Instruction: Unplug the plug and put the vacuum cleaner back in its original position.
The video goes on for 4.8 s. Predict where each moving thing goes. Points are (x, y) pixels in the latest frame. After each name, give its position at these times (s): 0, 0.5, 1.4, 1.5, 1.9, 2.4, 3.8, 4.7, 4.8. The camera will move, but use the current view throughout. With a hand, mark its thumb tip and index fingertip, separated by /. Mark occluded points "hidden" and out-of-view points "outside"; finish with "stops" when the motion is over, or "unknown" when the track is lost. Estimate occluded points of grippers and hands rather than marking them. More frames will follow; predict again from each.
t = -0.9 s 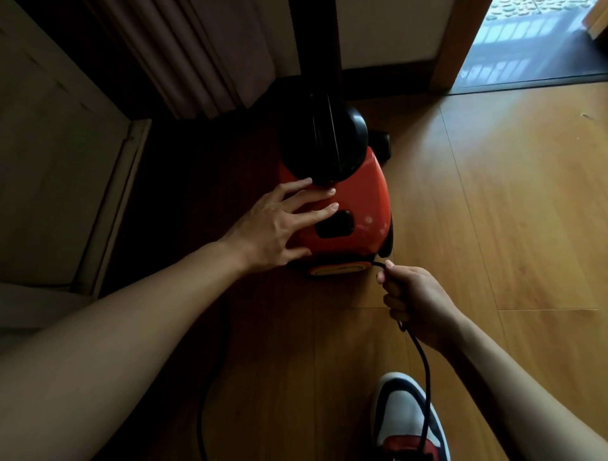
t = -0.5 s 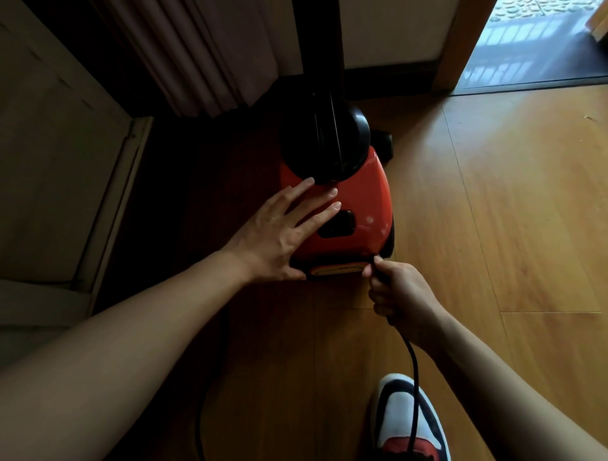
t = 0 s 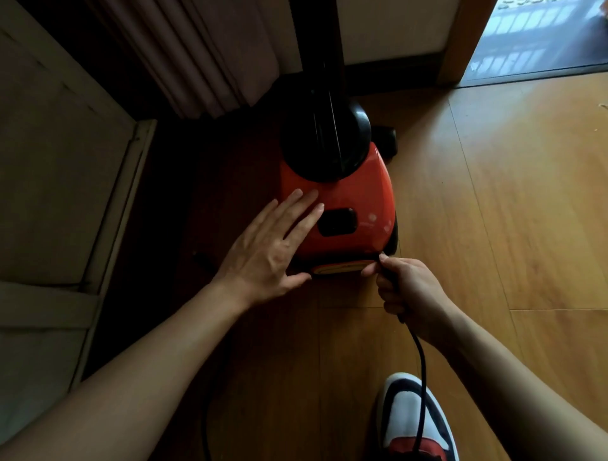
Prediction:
black power cord with plug: (421, 355) (385, 300) (368, 347) (378, 341) (391, 333) (352, 357) (409, 334) (325, 355) (311, 358)
left hand: (309, 278)/(318, 202) (288, 256)/(316, 203) (289, 251)/(318, 204) (292, 251)/(319, 204) (310, 246)/(325, 195) (313, 239)/(330, 194) (327, 240)/(334, 190) stops
right hand: (382, 258)/(362, 277) (327, 268)/(320, 284) (356, 272)/(353, 282) (373, 271)/(377, 274) (393, 256)/(400, 269) (327, 255)/(313, 266) (391, 248)/(383, 271) (322, 259)/(302, 276) (306, 263)/(288, 281)

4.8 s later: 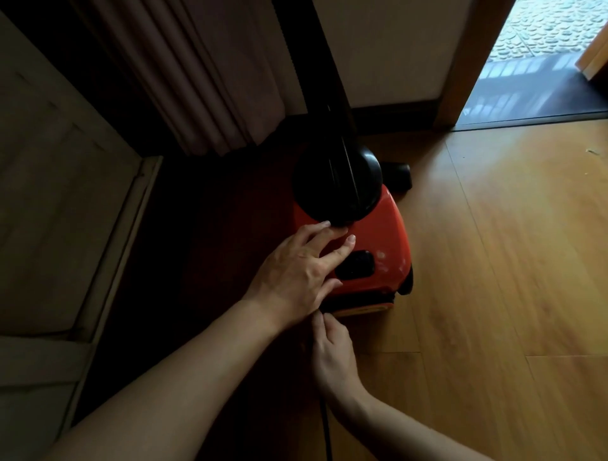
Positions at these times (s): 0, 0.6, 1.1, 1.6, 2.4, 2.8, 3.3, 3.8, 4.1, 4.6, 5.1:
black power cord with plug: (324, 418) (375, 399) (385, 396) (365, 395) (366, 442) (449, 387) (443, 365) (383, 398) (300, 316) (368, 358) (397, 306)
left hand: (340, 282)/(350, 234) (336, 284)/(346, 237) (335, 282)/(348, 234) (335, 283)/(349, 237) (330, 282)/(343, 238) (328, 287)/(345, 238) (329, 286)/(348, 237) (329, 279)/(349, 238) (328, 279)/(348, 238) (325, 294)/(346, 239) (327, 295)/(346, 237)
right hand: (315, 309)/(297, 328) (337, 322)/(336, 345) (392, 305)/(397, 322) (381, 275)/(369, 310) (335, 322)/(339, 338) (411, 300)/(428, 321) (411, 268)/(407, 299) (341, 306)/(329, 319) (294, 318)/(276, 330) (339, 320)/(348, 329) (385, 314)/(395, 313)

